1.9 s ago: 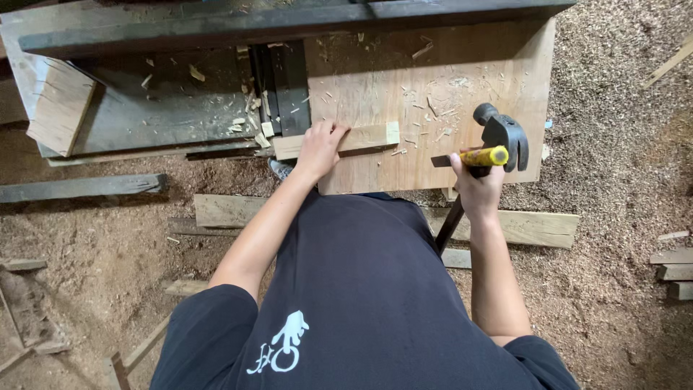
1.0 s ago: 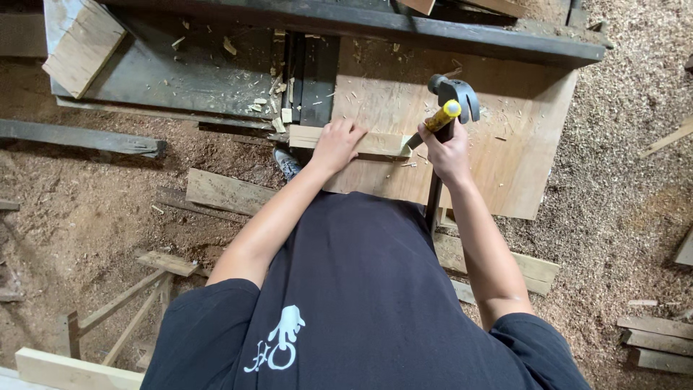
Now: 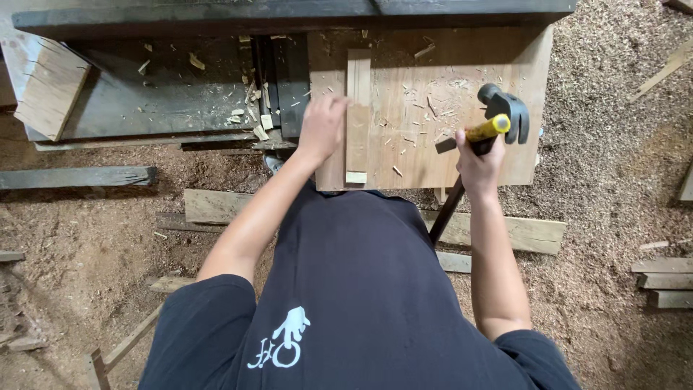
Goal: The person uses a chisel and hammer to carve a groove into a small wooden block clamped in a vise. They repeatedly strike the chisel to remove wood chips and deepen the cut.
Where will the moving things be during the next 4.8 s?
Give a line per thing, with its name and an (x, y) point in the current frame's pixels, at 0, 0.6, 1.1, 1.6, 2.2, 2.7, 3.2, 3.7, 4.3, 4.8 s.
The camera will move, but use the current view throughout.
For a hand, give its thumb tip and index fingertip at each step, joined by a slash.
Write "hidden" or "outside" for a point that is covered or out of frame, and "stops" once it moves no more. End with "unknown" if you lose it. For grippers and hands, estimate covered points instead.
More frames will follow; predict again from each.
claw hammer: (498, 121) (467, 126) (463, 124) (460, 126) (416, 139) (434, 114) (447, 102) (443, 111) (414, 88) (405, 81)
yellow-handled chisel: (476, 133) (447, 143) (442, 144) (439, 146) (397, 151) (358, 134) (353, 93) (373, 95) (349, 100) (334, 39)
narrow wooden block: (357, 117) (348, 113) (349, 106) (350, 104) (338, 56) stops
left hand: (339, 118)/(348, 99) (362, 127)/(334, 101) (362, 122)/(334, 92) (364, 118)/(334, 84) (405, 166)/(394, 143) (382, 129)/(376, 121) (375, 90)/(380, 84) (395, 94)/(396, 83) (373, 97)/(363, 106) (360, 40)/(348, 49)
right hand: (460, 132)/(471, 129) (432, 147)/(440, 143) (426, 151)/(434, 145) (423, 153)/(429, 149) (401, 158)/(398, 141) (407, 138)/(423, 137) (424, 123)/(435, 132) (421, 131)/(432, 138) (396, 104)/(408, 110) (383, 94)/(392, 95)

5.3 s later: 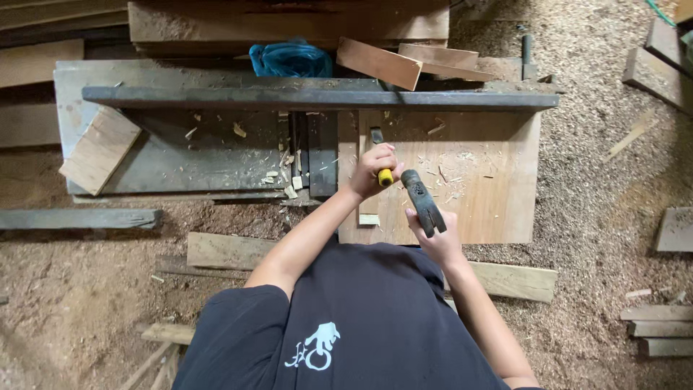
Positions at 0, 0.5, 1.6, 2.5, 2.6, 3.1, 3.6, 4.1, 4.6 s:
claw hammer: (424, 206) (419, 201) (404, 210) (415, 209) (432, 232) (400, 226) (408, 212) (411, 232) (405, 216)

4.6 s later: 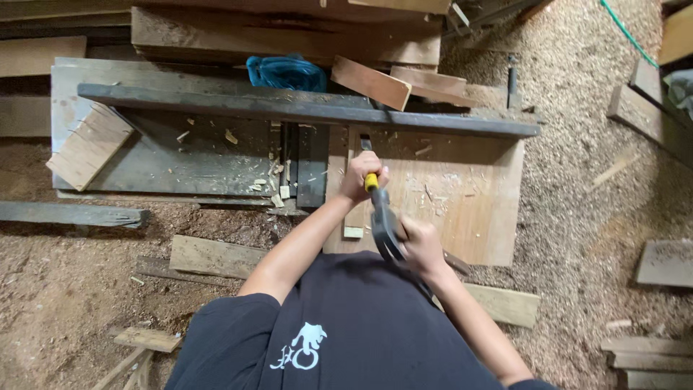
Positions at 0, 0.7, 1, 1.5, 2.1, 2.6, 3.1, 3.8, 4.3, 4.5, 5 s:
claw hammer: (388, 227) (382, 239) (389, 227) (404, 224) (393, 215) (400, 231) (402, 240) (396, 218) (398, 241) (389, 237) (383, 225)
left hand: (387, 170)/(377, 177) (385, 173)/(376, 180) (390, 196)/(385, 194) (385, 164)/(374, 169) (392, 169)/(380, 175) (389, 170)/(378, 176) (389, 169)/(377, 175) (388, 169)/(376, 175) (387, 172)/(375, 177) (386, 173)/(376, 178) (389, 182)/(378, 184)
right hand: (392, 232)/(402, 230) (382, 241)/(397, 242) (394, 231)/(407, 233) (404, 234)/(411, 233) (402, 227)/(408, 219) (410, 228)/(411, 226) (403, 236)/(408, 229) (404, 231)/(408, 226) (402, 242)/(404, 234) (399, 241)/(402, 234) (395, 236)/(401, 229)

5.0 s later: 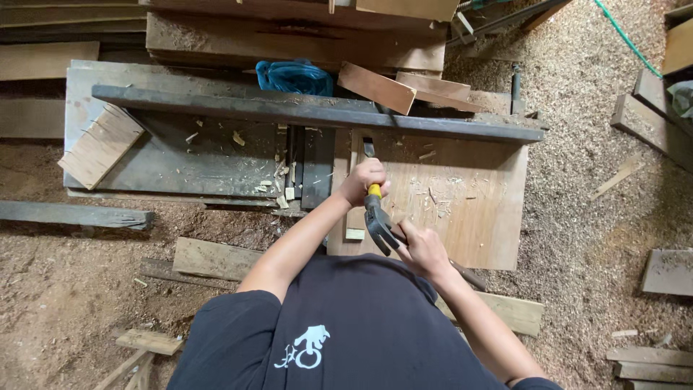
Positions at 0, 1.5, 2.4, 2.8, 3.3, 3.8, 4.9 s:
claw hammer: (382, 225) (397, 244) (381, 218) (384, 236) (384, 225) (384, 221) (386, 232)
right hand: (393, 237)/(400, 230) (403, 252)/(404, 234) (395, 230)/(405, 228) (392, 239)/(403, 233) (397, 233)/(410, 231) (399, 232)/(407, 223) (393, 238)/(400, 227)

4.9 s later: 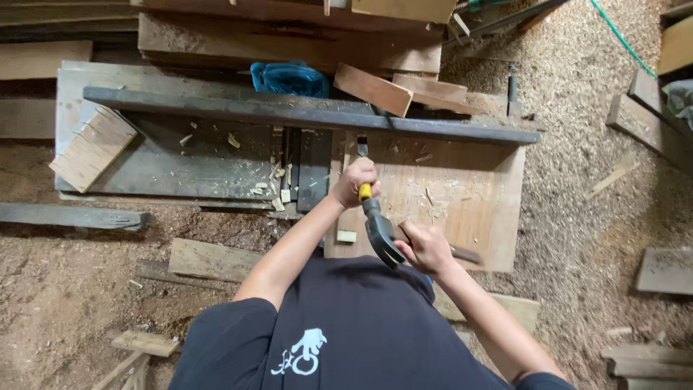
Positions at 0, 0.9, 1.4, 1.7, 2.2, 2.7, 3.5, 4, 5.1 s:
claw hammer: (384, 235) (393, 248) (384, 243) (383, 239) (396, 222) (389, 231) (382, 216) (386, 225) (387, 218)
left hand: (379, 184)/(370, 184) (379, 181)/(370, 183) (378, 182)/(369, 184) (377, 180)/(368, 181) (378, 208)/(374, 203) (385, 181)/(371, 182) (382, 169)/(369, 178) (381, 168)/(368, 175) (383, 163)/(370, 170)
right hand: (392, 241)/(399, 230) (394, 258)/(400, 235) (390, 253)/(399, 235) (387, 241)/(401, 235) (407, 233)/(418, 231) (398, 241)/(406, 232) (392, 227)/(401, 228) (391, 231)/(402, 234) (394, 223)/(397, 222)

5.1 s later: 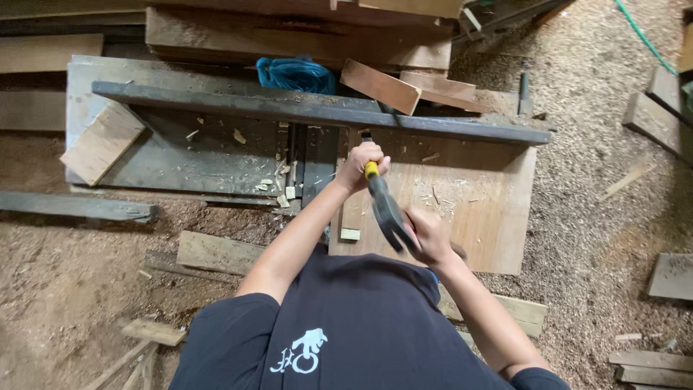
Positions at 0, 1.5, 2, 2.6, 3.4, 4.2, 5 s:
claw hammer: (391, 214) (399, 210) (398, 238) (382, 226) (420, 228) (433, 238) (440, 225)
yellow-handled chisel: (368, 157) (372, 158) (370, 158) (368, 171) (353, 175) (371, 160) (384, 182)
left hand: (388, 159)/(374, 166) (388, 164)/(378, 167) (386, 167)/(376, 171) (385, 183)/(374, 183) (366, 177)/(359, 173) (375, 165)/(376, 158) (393, 189)/(389, 184)
right hand: (397, 220)/(401, 219) (403, 220)/(408, 224) (400, 234)/(400, 231) (395, 238)/(408, 234) (419, 232)/(425, 239) (434, 247)/(432, 249) (443, 235)/(444, 236)

